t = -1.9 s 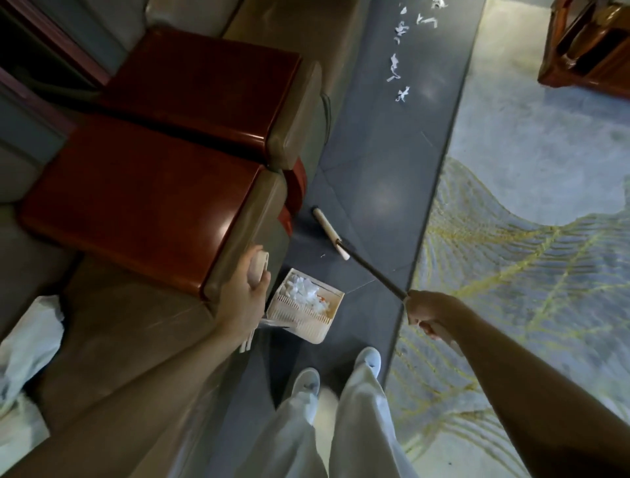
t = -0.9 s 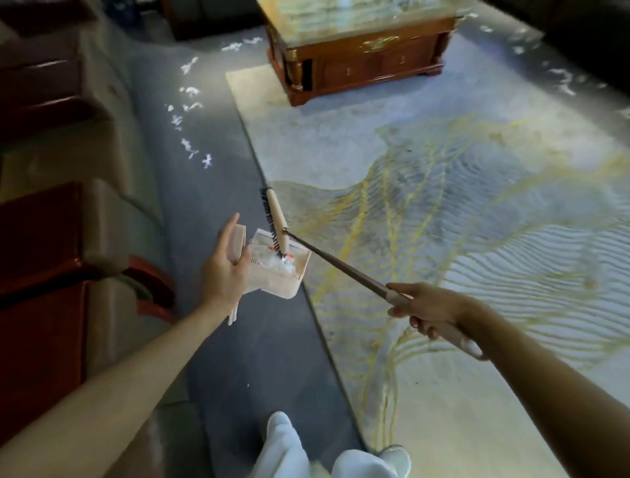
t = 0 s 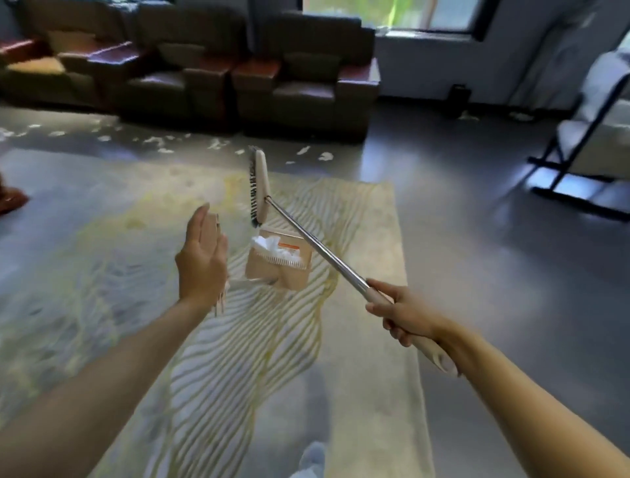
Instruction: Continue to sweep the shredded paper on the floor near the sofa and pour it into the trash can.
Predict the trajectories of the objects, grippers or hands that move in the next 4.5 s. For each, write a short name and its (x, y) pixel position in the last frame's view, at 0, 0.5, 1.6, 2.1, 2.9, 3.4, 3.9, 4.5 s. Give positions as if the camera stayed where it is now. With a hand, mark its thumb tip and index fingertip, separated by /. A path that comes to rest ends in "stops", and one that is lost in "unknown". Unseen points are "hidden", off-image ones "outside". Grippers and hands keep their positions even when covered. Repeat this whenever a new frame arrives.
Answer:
white broom with metal handle: (320, 248) (461, 133) (479, 47) (474, 35) (495, 27) (501, 26) (506, 27) (502, 34)
beige long-handled dustpan: (279, 261) (434, 142) (456, 49) (459, 33) (476, 19) (479, 23) (482, 29) (489, 24)
pile of shredded white paper: (274, 249) (395, 190) (427, 109) (437, 89) (456, 68) (460, 75) (464, 83) (463, 80)
left hand: (222, 232)/(208, 203) (404, 109)/(400, 95) (450, 35)/(447, 25) (452, 21)/(452, 11) (472, 13)/(474, 6) (481, 32)/(487, 30) (487, 37)/(487, 37) (485, 41)/(488, 42)
right hand: (365, 306)/(359, 279) (468, 165)/(466, 157) (481, 60)/(485, 59) (474, 45)/(478, 45) (493, 35)/(497, 36) (497, 32)/(502, 34) (502, 32)/(506, 34) (498, 38)/(502, 41)

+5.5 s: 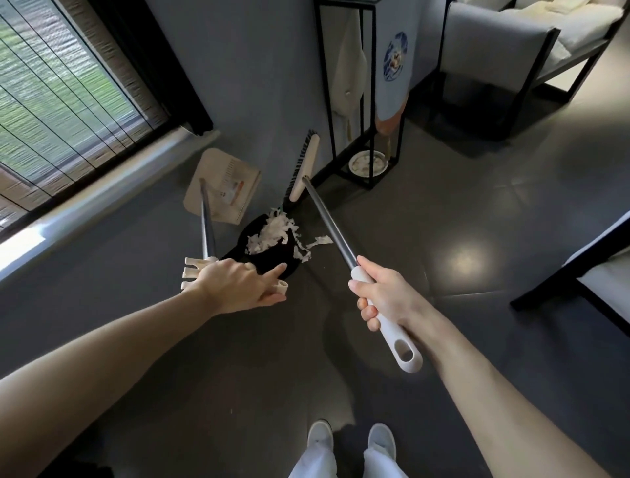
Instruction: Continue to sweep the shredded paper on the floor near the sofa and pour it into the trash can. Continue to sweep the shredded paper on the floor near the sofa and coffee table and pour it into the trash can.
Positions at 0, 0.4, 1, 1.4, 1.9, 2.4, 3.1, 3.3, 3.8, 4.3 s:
white broom with metal handle: (335, 232) (342, 241) (332, 239) (320, 249) (323, 441) outside hidden hidden hidden hidden
beige long-handled dustpan: (222, 187) (263, 208) (241, 207) (173, 237) outside hidden hidden hidden hidden hidden
left hand: (287, 297)/(294, 257) (317, 305)/(319, 268) (272, 292)/(286, 247) (219, 276)/(217, 223) outside unknown
right hand: (350, 283)/(355, 253) (359, 291)/(364, 263) (346, 287)/(352, 258) (339, 302)/(341, 265) outside/(354, 433) outside unknown

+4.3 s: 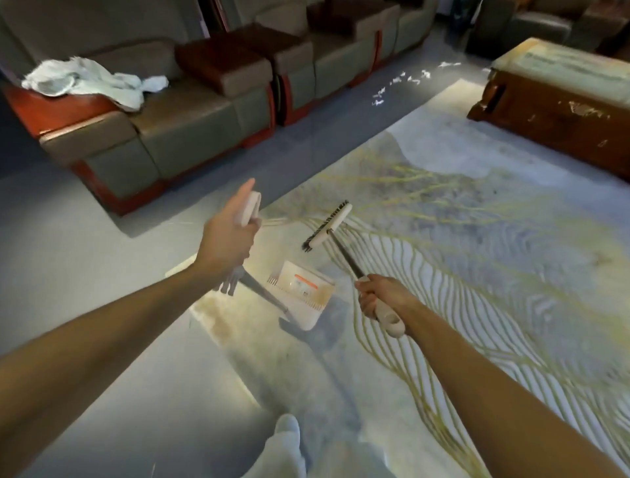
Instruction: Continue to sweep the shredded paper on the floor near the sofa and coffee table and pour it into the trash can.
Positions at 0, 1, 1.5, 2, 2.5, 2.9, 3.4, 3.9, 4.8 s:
white broom with metal handle: (346, 256) (280, 68) (263, 68) (254, 85) (267, 58) (324, 37) (370, 14) (400, 9) (404, 20)
beige long-handled dustpan: (299, 296) (252, 82) (235, 77) (227, 70) (239, 55) (295, 34) (348, 9) (376, 13) (391, 8)
left hand: (255, 212)/(248, 174) (225, 62)/(222, 45) (214, 61)/(211, 55) (212, 57)/(210, 46) (231, 42)/(234, 31) (288, 19)/(291, 9) (341, 1)/outside (372, 6)/outside (381, 4)/(381, 0)
right hand: (355, 288)/(359, 283) (284, 81)/(286, 76) (267, 79)/(269, 74) (260, 89)/(261, 95) (276, 65)/(275, 65) (326, 49)/(327, 46) (369, 25)/(370, 24) (401, 14)/(401, 17) (414, 20)/(411, 24)

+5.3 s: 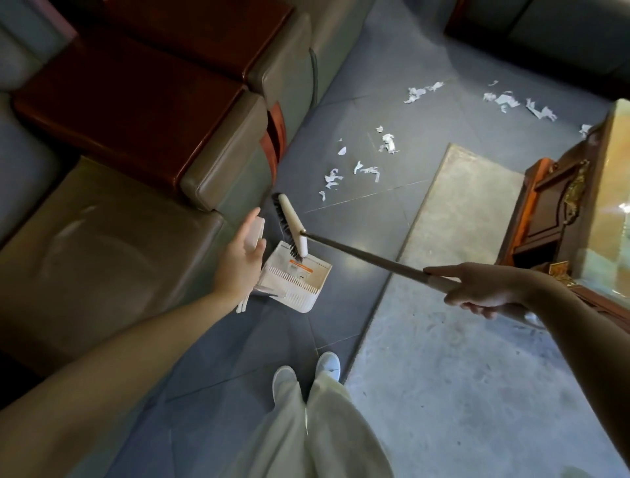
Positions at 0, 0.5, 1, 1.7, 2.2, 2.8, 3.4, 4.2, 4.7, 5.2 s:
white broom with metal handle: (364, 256) (417, 142) (391, 128) (386, 76) (388, 99) (470, 48) (444, 44) (381, 10) outside outside
beige long-handled dustpan: (294, 278) (338, 178) (350, 118) (332, 87) (339, 84) (400, 36) (406, 33) (357, 5) outside outside
white paper scraps: (346, 175) (346, 175) (362, 109) (338, 82) hidden hidden hidden hidden hidden hidden
white paper scraps: (388, 143) (388, 143) (388, 143) (388, 143) (388, 143) (388, 143) (362, 147) hidden hidden hidden
left hand: (263, 238)/(259, 210) (303, 136)/(302, 111) (320, 76)/(320, 56) (313, 49)/(313, 28) (324, 28)/(326, 8) outside outside outside outside outside
right hand: (447, 302)/(420, 272) (446, 183)/(436, 170) (419, 159)/(407, 153) (414, 103)/(405, 100) (452, 118)/(426, 107) (489, 74)/(483, 71) (489, 61)/(473, 61) (390, 27)/(387, 32) outside outside

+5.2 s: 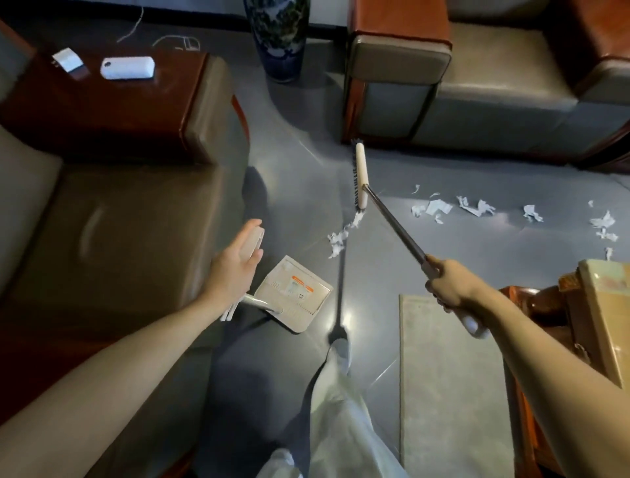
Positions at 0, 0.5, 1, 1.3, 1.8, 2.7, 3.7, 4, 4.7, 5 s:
white broom with metal handle: (396, 227) (395, 207) (407, 191) (460, 160) (531, 132) (469, 104) (444, 95) (417, 99) (384, 79) (471, 77)
beige long-handled dustpan: (292, 294) (329, 219) (338, 182) (377, 146) (431, 101) (437, 73) (380, 58) (343, 61) (350, 54) (407, 59)
white paper scraps: (434, 208) (434, 208) (434, 208) (434, 208) (434, 208) (399, 193) (355, 180) (322, 180) (352, 172) (385, 180)
left hand: (258, 248)/(260, 221) (305, 178)/(310, 155) (330, 139)/(338, 118) (374, 102)/(384, 84) (434, 61)/(451, 47) (465, 39)/(479, 32) (375, 20)/(392, 6) (336, 22)/(350, 9) (366, 15)/(379, 5) (426, 22)/(441, 13)
right hand: (434, 284)/(421, 261) (438, 244)/(425, 240) (481, 235)/(461, 212) (500, 209)/(496, 193) (536, 166)/(529, 168) (482, 133)/(485, 131) (430, 123)/(432, 120) (402, 122)/(401, 120) (392, 95)/(392, 101) (471, 102)/(473, 99)

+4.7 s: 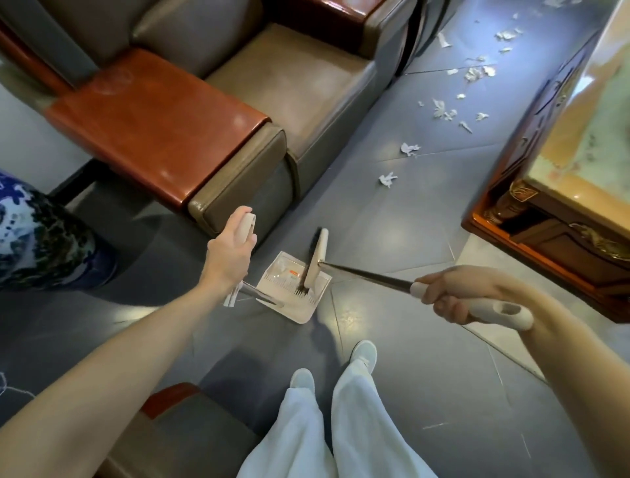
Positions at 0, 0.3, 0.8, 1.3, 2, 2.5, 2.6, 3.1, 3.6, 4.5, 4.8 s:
white broom with metal handle: (367, 276) (435, 193) (483, 101) (467, 87) (490, 66) (563, 7) outside (545, 8) outside outside outside
beige long-handled dustpan: (292, 287) (341, 223) (415, 120) (418, 78) (436, 44) (491, 1) outside outside outside outside outside
white paper scraps: (288, 273) (317, 245) (359, 197) (365, 190) (377, 154) (408, 118) (413, 112) (411, 107) (407, 105) (410, 98) (425, 99)
left hand: (251, 230)/(255, 210) (312, 172)/(317, 151) (391, 76)/(400, 56) (404, 47)/(412, 27) (427, 12)/outside outside outside outside outside outside outside
right hand: (425, 301)/(409, 291) (486, 227)/(473, 218) (505, 132)/(496, 124) (486, 113)/(480, 106) (557, 79)/(526, 75) (592, 26)/(582, 23) (598, 17)/(590, 15) (557, 21)/(550, 28) outside outside outside

